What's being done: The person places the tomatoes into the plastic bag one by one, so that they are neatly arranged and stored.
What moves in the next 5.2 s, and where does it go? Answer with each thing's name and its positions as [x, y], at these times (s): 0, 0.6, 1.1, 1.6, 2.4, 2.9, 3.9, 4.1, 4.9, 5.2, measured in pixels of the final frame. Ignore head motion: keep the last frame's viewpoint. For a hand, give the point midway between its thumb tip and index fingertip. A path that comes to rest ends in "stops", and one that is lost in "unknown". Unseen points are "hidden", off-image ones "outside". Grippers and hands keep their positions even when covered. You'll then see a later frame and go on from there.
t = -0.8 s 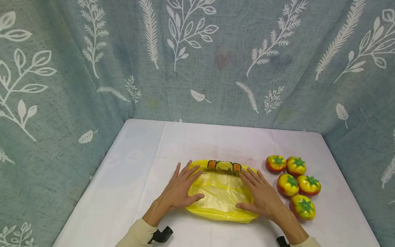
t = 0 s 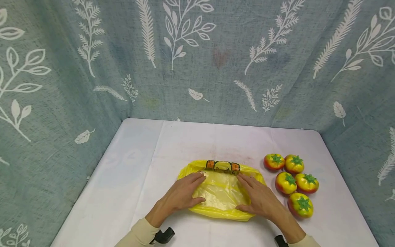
left hand: [198, 187] [192, 188] [189, 186] [189, 185] [189, 185] [191, 185] [187, 184] stops
right hand: [229, 191] [236, 191] [238, 189] [239, 189] [238, 188] [239, 187] [253, 181] [256, 182] [273, 184] [281, 187]

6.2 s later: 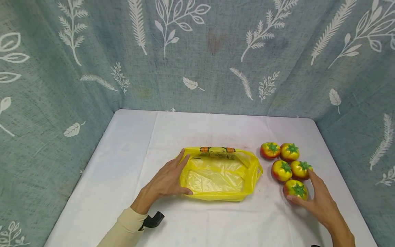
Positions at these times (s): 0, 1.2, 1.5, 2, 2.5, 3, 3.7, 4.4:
yellow-red tomato: [296, 192] [296, 192] [296, 192] [295, 193] [295, 192] [295, 192] [298, 190] [293, 179]
right hand: [291, 181] [291, 186] [289, 186] [286, 187] [284, 186] [285, 187] [290, 185] [283, 175]

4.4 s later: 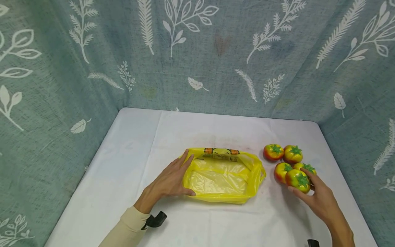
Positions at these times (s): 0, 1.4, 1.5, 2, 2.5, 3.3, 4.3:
yellow-red tomato: [298, 181] [258, 162] [256, 163] [249, 164] [247, 164] [245, 165] [242, 167]
right hand: [287, 177] [247, 161] [244, 161] [239, 162] [236, 163] [234, 164] [232, 165]

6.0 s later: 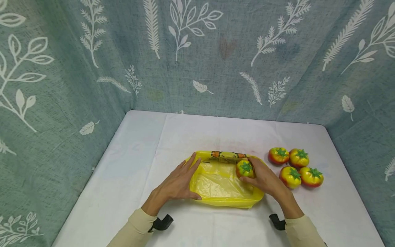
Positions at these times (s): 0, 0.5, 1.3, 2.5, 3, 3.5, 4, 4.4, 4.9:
right hand: [236, 167] [239, 168] [248, 171] [289, 177] [292, 177] [297, 176] [307, 173] stops

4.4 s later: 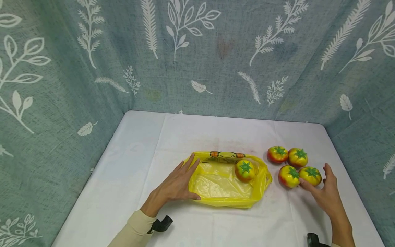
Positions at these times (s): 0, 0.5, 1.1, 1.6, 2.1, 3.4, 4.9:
yellow-red tomato: [310, 176] [310, 176] [310, 176] [312, 176] [311, 170] [252, 159] [229, 167]
right hand: [306, 171] [306, 171] [303, 172] [305, 171] [305, 165] [244, 157] [220, 165]

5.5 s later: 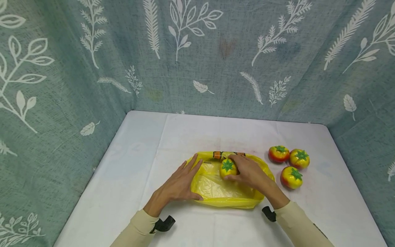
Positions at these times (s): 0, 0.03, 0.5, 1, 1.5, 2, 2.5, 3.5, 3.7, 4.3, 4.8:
right hand: [219, 167] [219, 167] [219, 168] [219, 168] [224, 166] [235, 163] [264, 158] [285, 165] [286, 165] [284, 168] [280, 170]

